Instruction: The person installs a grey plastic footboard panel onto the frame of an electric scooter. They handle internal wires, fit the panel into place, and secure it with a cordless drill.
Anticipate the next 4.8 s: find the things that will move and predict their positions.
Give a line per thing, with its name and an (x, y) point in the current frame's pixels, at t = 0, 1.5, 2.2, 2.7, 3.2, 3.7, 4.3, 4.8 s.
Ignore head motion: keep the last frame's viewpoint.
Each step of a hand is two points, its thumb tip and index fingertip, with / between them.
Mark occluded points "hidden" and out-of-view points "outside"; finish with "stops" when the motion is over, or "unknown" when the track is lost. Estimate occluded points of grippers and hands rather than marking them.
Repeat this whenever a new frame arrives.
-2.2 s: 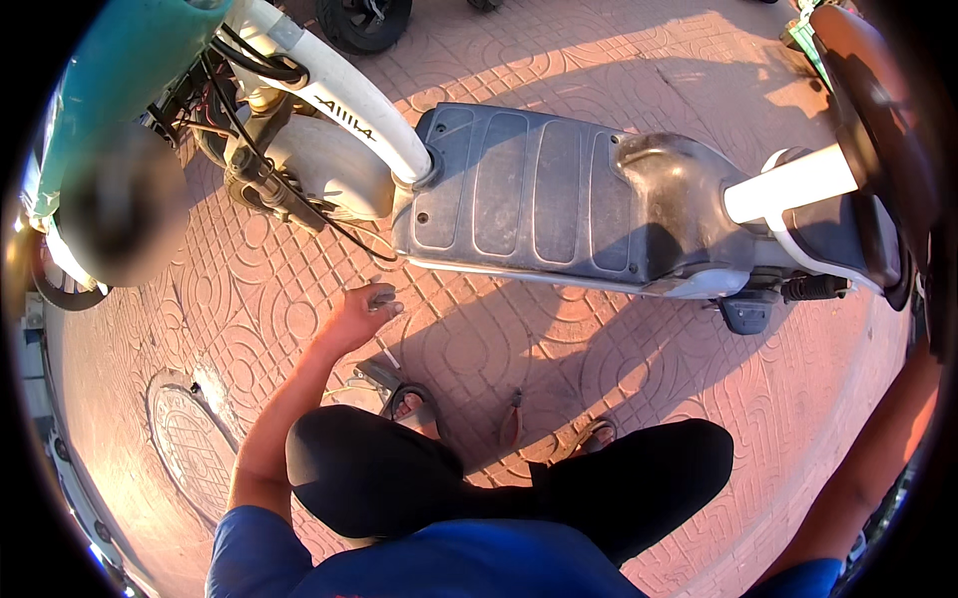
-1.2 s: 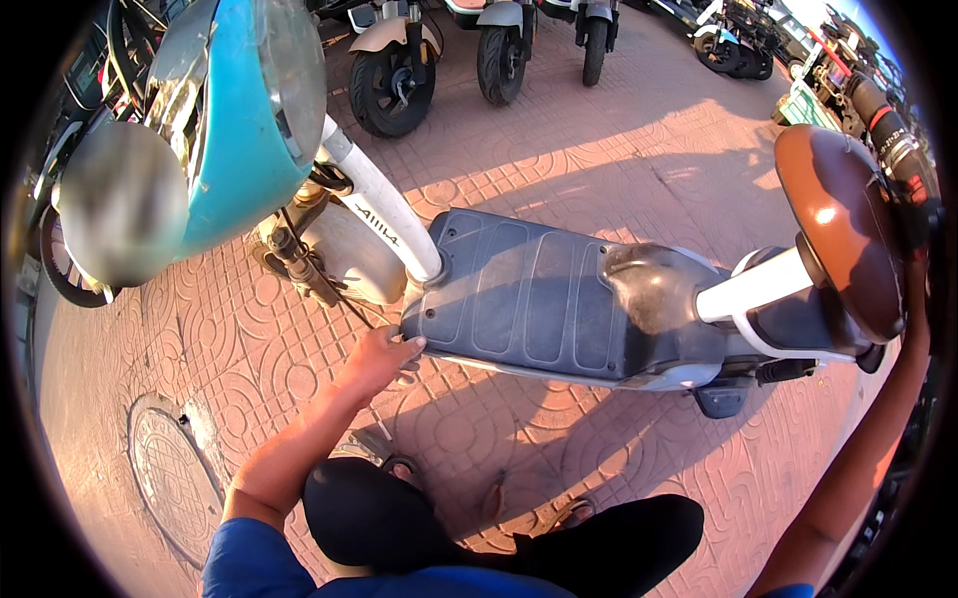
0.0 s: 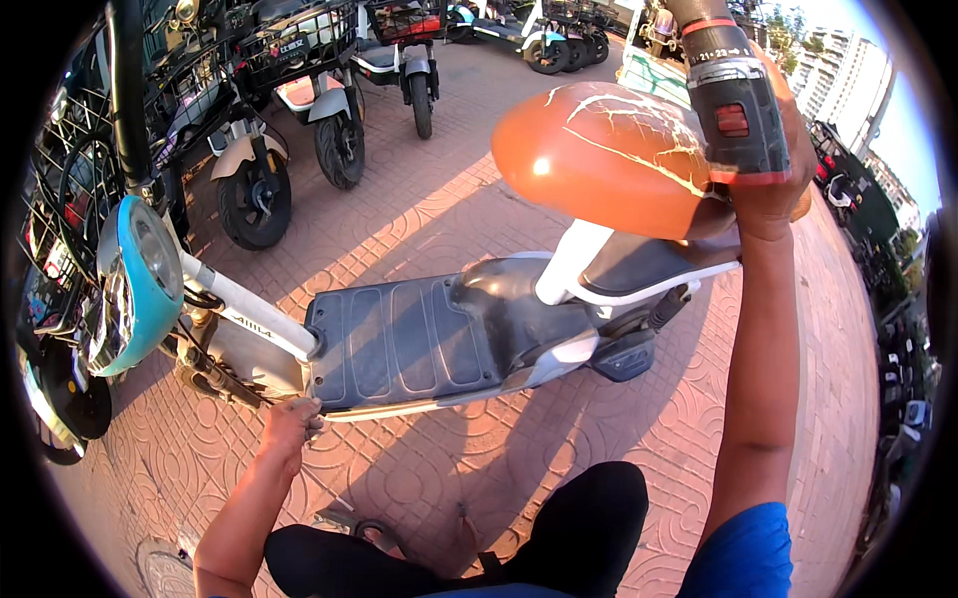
grey plastic footboard panel: (401, 344) (372, 315) (379, 303) (378, 307) (371, 321) (362, 320) (380, 352) (391, 341)
left hand: (316, 401)/(317, 407) (275, 340)/(286, 322) (397, 366)/(386, 352) (424, 344)/(426, 343) (407, 306)/(406, 299) (378, 329)/(385, 313) (308, 440)/(310, 421) (339, 394)/(335, 398)
right hand: (723, 99)/(751, 64) (426, 365)/(400, 386) (423, 342)/(400, 346) (427, 343)/(399, 345) (436, 357)/(408, 362) (431, 357)/(410, 371) (404, 443)/(407, 443) (431, 423)/(412, 368)

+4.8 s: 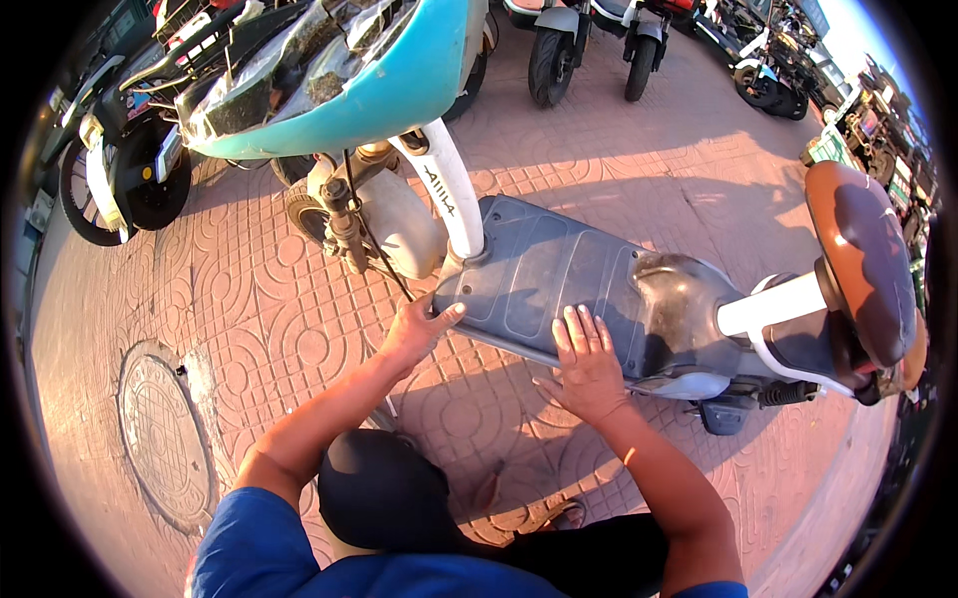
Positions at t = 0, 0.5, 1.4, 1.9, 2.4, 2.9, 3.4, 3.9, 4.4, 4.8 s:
red and black cordless drill: hidden hidden (885, 370) (861, 374) (750, 481) (694, 448) (687, 434) (698, 425) (702, 413) (693, 402)
left hand: (466, 307)/(452, 306) (456, 298)/(441, 307) (550, 379)/(593, 335) (577, 391)/(587, 381) (613, 379)/(603, 386) (606, 325)/(611, 337) (615, 320)/(622, 333) (619, 323)/(627, 325) (615, 359)/(623, 352) (604, 373)/(620, 363)
right hand: (544, 382)/(562, 320) (532, 362)/(552, 297) (858, 414)/(886, 388) (860, 371)/(876, 341) (725, 490)/(743, 480) (663, 468)/(680, 446) (657, 459)/(675, 438) (664, 448)/(686, 417) (681, 440)/(696, 412) (681, 430)/(689, 408)

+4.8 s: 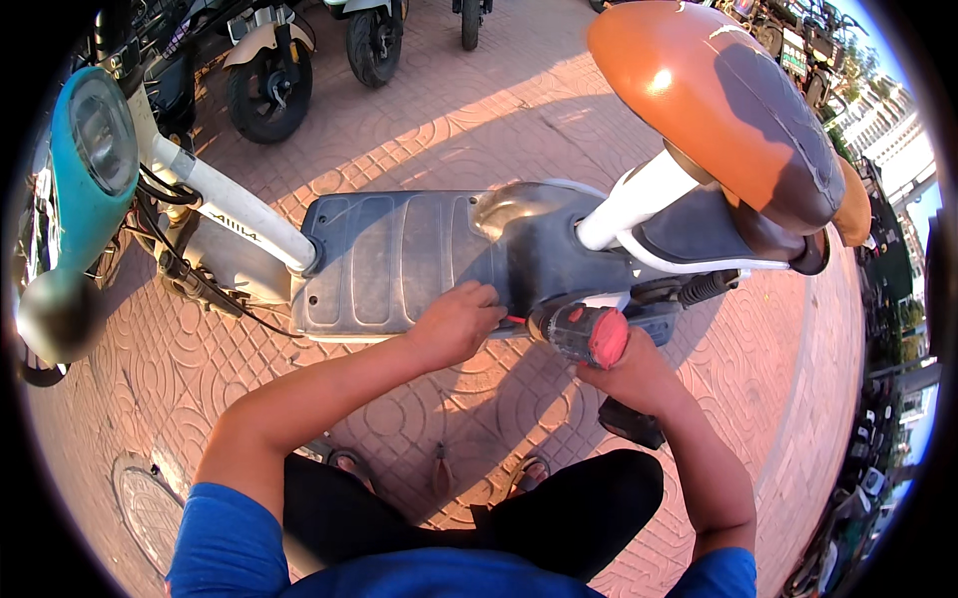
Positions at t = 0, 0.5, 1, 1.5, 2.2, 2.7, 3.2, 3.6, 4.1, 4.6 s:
red and black cordless drill: (587, 335) (542, 274) (555, 280) (555, 275) (553, 278) (558, 301) (566, 328) (566, 328) (548, 357) (533, 354)
red-handled pliers: (442, 471) (442, 471) (442, 471) (442, 471) (440, 424) (439, 365) (445, 253) (444, 258) (444, 257) (402, 379)
left hand: (488, 330)/(502, 314) (472, 342)/(491, 308) (469, 337)/(489, 308) (443, 443)/(447, 436) (446, 460)/(441, 454) (426, 373)/(444, 348) (424, 275)/(438, 243) (425, 285)/(436, 250) (424, 278)/(437, 246) (391, 409)/(389, 369)
right hand: (581, 369)/(588, 341) (570, 312)/(584, 301) (572, 320)/(575, 298) (577, 323)/(574, 288) (584, 317)/(582, 271) (584, 332)/(591, 308) (580, 342)/(571, 322) (562, 357)/(564, 326) (561, 372)/(564, 349) (561, 329)/(562, 311)

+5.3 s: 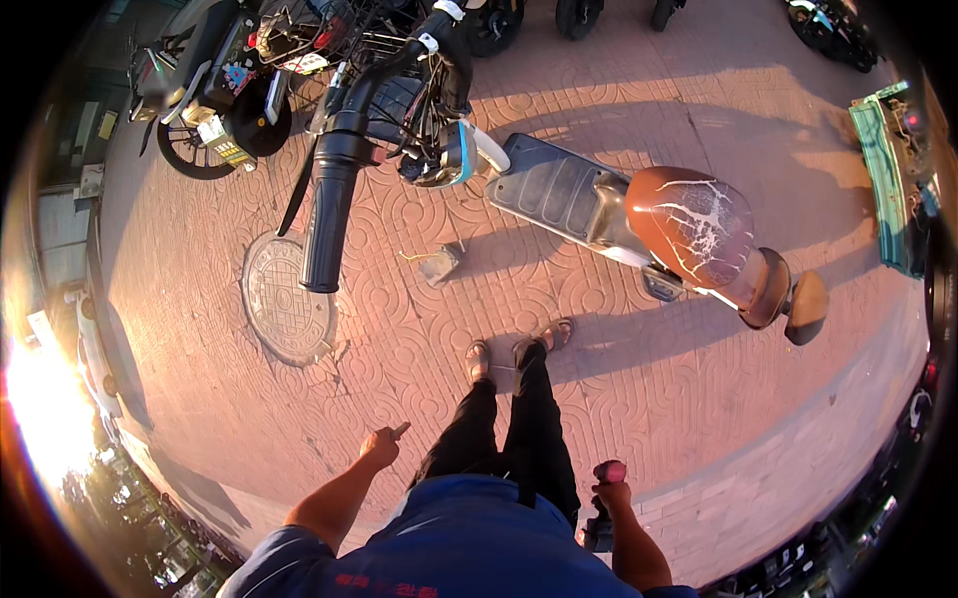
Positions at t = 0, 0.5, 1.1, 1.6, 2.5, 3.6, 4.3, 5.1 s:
red and black cordless drill: (608, 484) (598, 474) (647, 402) (747, 335) (702, 231) (604, 299) (381, 325) (305, 256)
red-handled pliers: (397, 432) (375, 430) (399, 474) (436, 422) (300, 277) (335, 236) (301, 296) (304, 219)
left hand: (393, 439)/(395, 436) (377, 437)/(381, 443) (406, 479)/(409, 484) (444, 430)/(441, 425) (328, 258)/(289, 226) (377, 251)/(326, 185) (304, 301)/(310, 296) (306, 218)/(308, 221)
right hand: (591, 488)/(597, 490) (581, 491)/(585, 491) (631, 419)/(637, 418) (729, 343)/(737, 336) (677, 251)/(710, 231) (563, 307)/(595, 293) (371, 340)/(387, 329) (303, 264)/(308, 247)

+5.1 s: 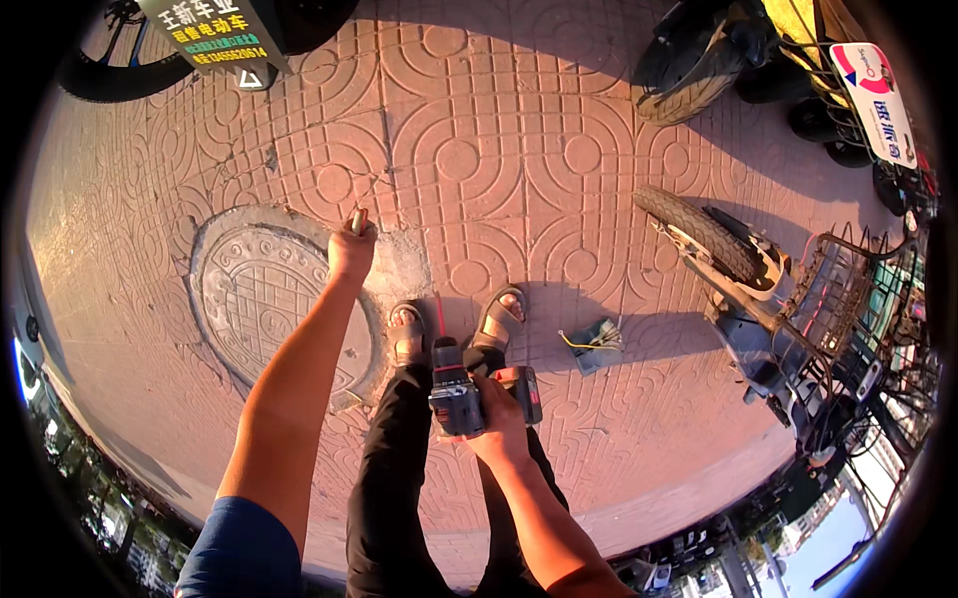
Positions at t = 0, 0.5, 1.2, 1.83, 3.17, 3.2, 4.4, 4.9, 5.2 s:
red and black cordless drill: (461, 398) (493, 372) (487, 367) (576, 493) outside outside (814, 554) (876, 489) (896, 433)
red-handled pliers: (359, 223) (376, 175) (401, 210) (251, 569) outside outside (850, 548) (877, 498) (855, 490)
left hand: (370, 225)/(366, 226) (377, 184)/(369, 180) (415, 228)/(410, 233) (286, 569)/(287, 566) outside outside unknown
right hand: (456, 412)/(469, 379) (488, 391)/(512, 351) (495, 379)/(510, 351) (573, 508)/(580, 497) outside outside (805, 562)/(810, 555) (868, 501)/(874, 488) (887, 446)/(889, 438)

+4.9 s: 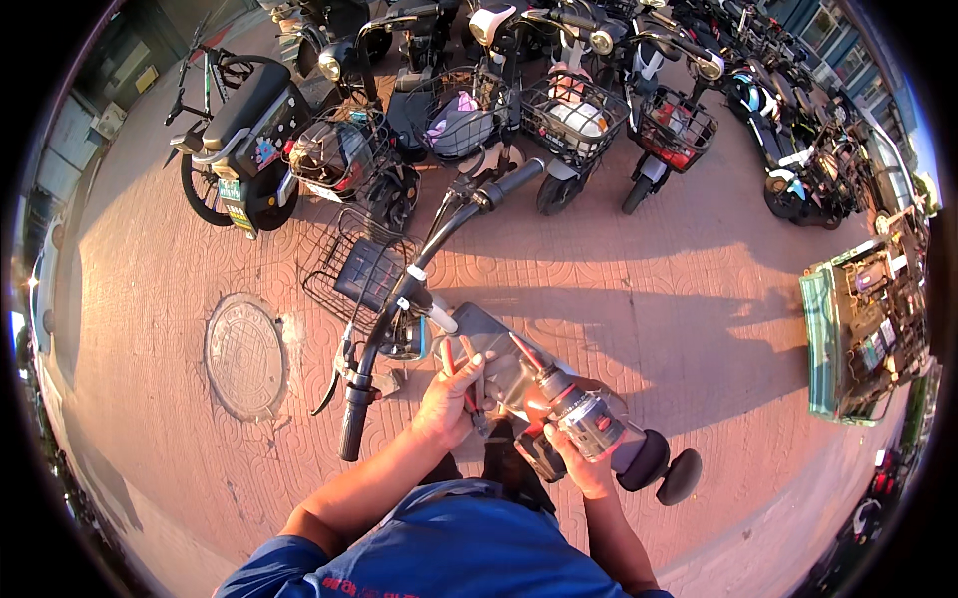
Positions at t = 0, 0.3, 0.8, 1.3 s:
red and black cordless drill: (581, 419) (600, 346) (588, 346) (589, 375)
red-handled pliers: (463, 374) (443, 379) (469, 385) (496, 366)
left hand: (479, 356)/(489, 354) (456, 373)/(458, 375) (487, 387)/(485, 387) (493, 376)/(493, 365)
right hand: (547, 430)/(557, 412) (577, 362)/(585, 356) (582, 356)/(590, 343) (591, 375)/(602, 364)

